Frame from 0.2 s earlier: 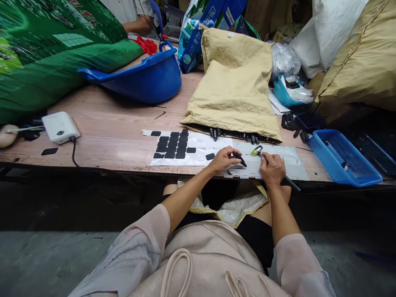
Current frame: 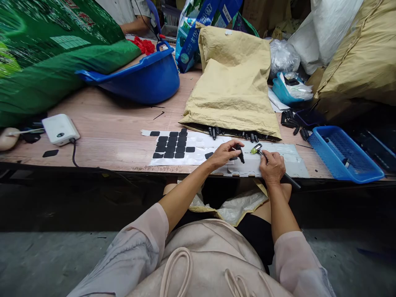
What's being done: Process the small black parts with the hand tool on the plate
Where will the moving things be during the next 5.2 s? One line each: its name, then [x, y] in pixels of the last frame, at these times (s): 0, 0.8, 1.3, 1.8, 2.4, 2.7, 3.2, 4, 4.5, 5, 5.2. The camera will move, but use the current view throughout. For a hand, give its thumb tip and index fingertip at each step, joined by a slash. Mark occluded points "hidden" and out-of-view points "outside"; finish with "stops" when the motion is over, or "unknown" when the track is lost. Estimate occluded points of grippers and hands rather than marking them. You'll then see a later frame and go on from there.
small hammer with yellow-green tip: [270, 162] [271, 162] [264, 167] [271, 164] stops
left hand: [240, 152]/[244, 146] [240, 158]/[241, 154] [240, 157]/[243, 155] [239, 157]/[243, 155] [239, 154]/[241, 157] [239, 153]/[241, 157] [242, 155]/[242, 156] [241, 154]/[242, 158] [240, 152]/[240, 157] [239, 150]/[241, 154] [240, 150]/[243, 154]
right hand: [263, 156]/[261, 151] [264, 154]/[261, 148] [256, 157]/[252, 152] [265, 157]/[263, 152] [265, 157]/[262, 152] [265, 157]/[262, 151] [263, 156]/[260, 151] [267, 154]/[264, 149] [265, 156]/[262, 151] [254, 156]/[257, 146] [243, 156]/[246, 150]

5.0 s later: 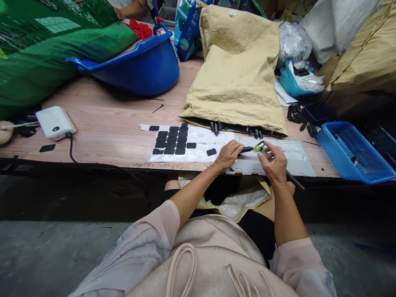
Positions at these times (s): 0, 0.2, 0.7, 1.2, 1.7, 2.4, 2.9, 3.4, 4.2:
small black plastic part: [216, 128] [216, 128] [216, 128] [216, 128] [216, 128] [216, 128] [215, 127] [215, 140] [242, 151]
left hand: [242, 146]/[244, 151] [243, 146]/[246, 150] [245, 156]/[248, 151] [245, 158]/[248, 155] [245, 157]/[248, 153] [231, 194]/[228, 192] [217, 130]/[216, 129] [214, 146]/[214, 143] [240, 155]/[239, 151]
right hand: [258, 153]/[261, 143] [246, 153]/[249, 147] [247, 155]/[250, 150] [247, 157]/[248, 154] [246, 158]/[249, 153] [252, 158]/[253, 149] [252, 158]/[252, 150] [253, 157]/[253, 149] [271, 153]/[269, 151]

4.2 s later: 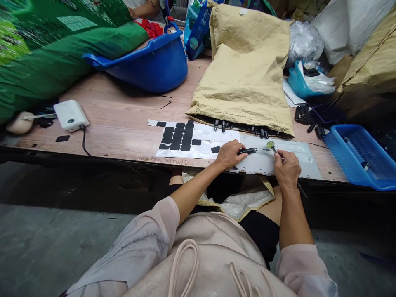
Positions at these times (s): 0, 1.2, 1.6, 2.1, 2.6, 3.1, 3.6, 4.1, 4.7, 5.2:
small hammer with yellow-green tip: [284, 163] [272, 166] [286, 161] [285, 159] [285, 162] [285, 160] [284, 161] [285, 160] [276, 165] [265, 171]
small black plastic part: [247, 151] [247, 151] [249, 150] [250, 149] [244, 198] hidden hidden hidden hidden hidden
small black plastic part: [223, 125] [223, 125] [223, 125] [223, 125] [223, 125] [223, 125] [227, 132] [247, 153] stops
left hand: [245, 155]/[244, 151] [245, 155]/[245, 152] [246, 152]/[244, 153] [243, 145]/[239, 154] [240, 194]/[237, 193] [233, 146]/[231, 148] [226, 138]/[224, 138] [247, 157]/[245, 153] stops
right hand: [277, 154]/[275, 152] [263, 156]/[259, 150] [279, 152]/[278, 146] [277, 153]/[276, 148] [276, 152]/[276, 147] [276, 152]/[276, 148] [276, 152]/[276, 148] [276, 152]/[275, 148] [268, 157]/[265, 150] [259, 160]/[255, 154]

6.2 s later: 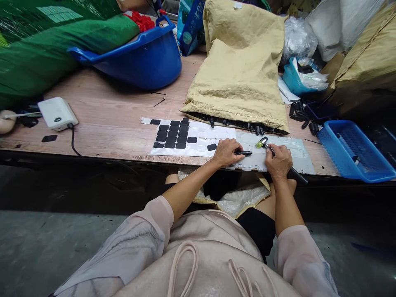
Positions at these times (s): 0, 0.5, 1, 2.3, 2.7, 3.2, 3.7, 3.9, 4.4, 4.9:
small hammer with yellow-green tip: [278, 158] [278, 156] [278, 158] [277, 157] [275, 161] [270, 162] [276, 157] stops
small black plastic part: [243, 153] [247, 172] hidden hidden hidden hidden hidden hidden hidden hidden
small black plastic part: [212, 122] [212, 122] [212, 122] [245, 150] [245, 150] [246, 150] [245, 150] [246, 148] [247, 148] [233, 193]
left hand: [243, 156]/[241, 152] [246, 178]/[245, 174] [235, 196]/[235, 191] [243, 153]/[243, 150] [244, 153]/[243, 151] [244, 153]/[243, 151] [245, 152]/[243, 151] [245, 151]/[243, 151] [244, 148]/[243, 151] [231, 195]/[231, 194]

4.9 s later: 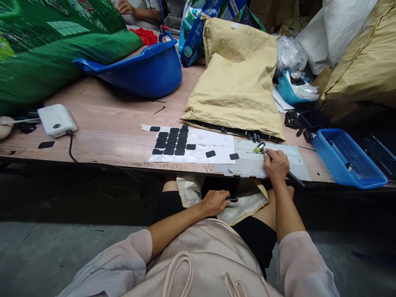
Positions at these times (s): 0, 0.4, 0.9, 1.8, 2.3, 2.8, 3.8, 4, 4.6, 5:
small hammer with yellow-green tip: [275, 162] [276, 161] [275, 162] [275, 161] [274, 163] [273, 161] [275, 162] [275, 161] [264, 176] [264, 175]
small black plastic part: hidden hidden hidden hidden hidden [213, 141] [239, 161] stops
yellow woven sack: [238, 81] [238, 81] [239, 81] [245, 70] [252, 65] [242, 81] [238, 81] stops
left hand: [229, 202]/[229, 201] [238, 180]/[238, 179] [229, 117]/[230, 120] [246, 72]/[246, 78] [283, 61]/[281, 63] [222, 114]/[219, 103] [238, 162]/[237, 159] [240, 166]/[240, 162] stops
right hand: [266, 155]/[265, 150] [266, 154]/[265, 150] [266, 155]/[265, 151] [265, 154]/[264, 151] [264, 154]/[263, 151] [264, 154]/[263, 150] [266, 155]/[265, 150] [267, 155]/[265, 151] [256, 168]/[252, 161] [259, 169]/[254, 161]

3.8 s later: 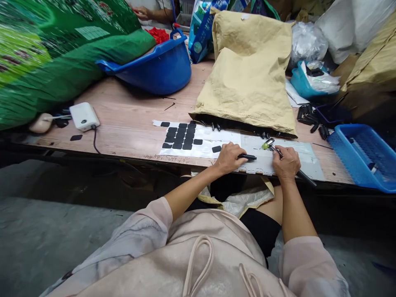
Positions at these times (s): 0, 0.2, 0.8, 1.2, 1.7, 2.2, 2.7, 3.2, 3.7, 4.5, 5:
small hammer with yellow-green tip: [285, 159] [285, 158] [271, 173] [272, 172] [290, 164] [288, 161] [287, 162] [287, 161] [286, 162] [271, 168] [271, 169]
small black plastic part: [246, 157] [248, 160] [248, 158] [248, 158] [248, 158] [251, 173] hidden hidden hidden hidden hidden
small black plastic part: hidden hidden hidden hidden hidden hidden hidden hidden [210, 128] [248, 156] [249, 154]
left hand: [245, 158]/[244, 155] [247, 162]/[247, 159] [247, 162]/[248, 158] [247, 162]/[247, 159] [246, 162]/[246, 158] [248, 177]/[249, 174] [236, 196]/[237, 193] [206, 119]/[199, 121] [213, 133]/[211, 132] [247, 159]/[247, 155] [247, 158]/[247, 156]
right hand: [275, 152]/[274, 147] [276, 152]/[274, 147] [263, 165]/[260, 157] [266, 165]/[262, 158] [281, 155]/[278, 150] [278, 154]/[277, 149] [277, 154]/[277, 150] [277, 154]/[276, 150] [277, 154]/[276, 150] [265, 159]/[262, 151] [264, 162]/[260, 154]

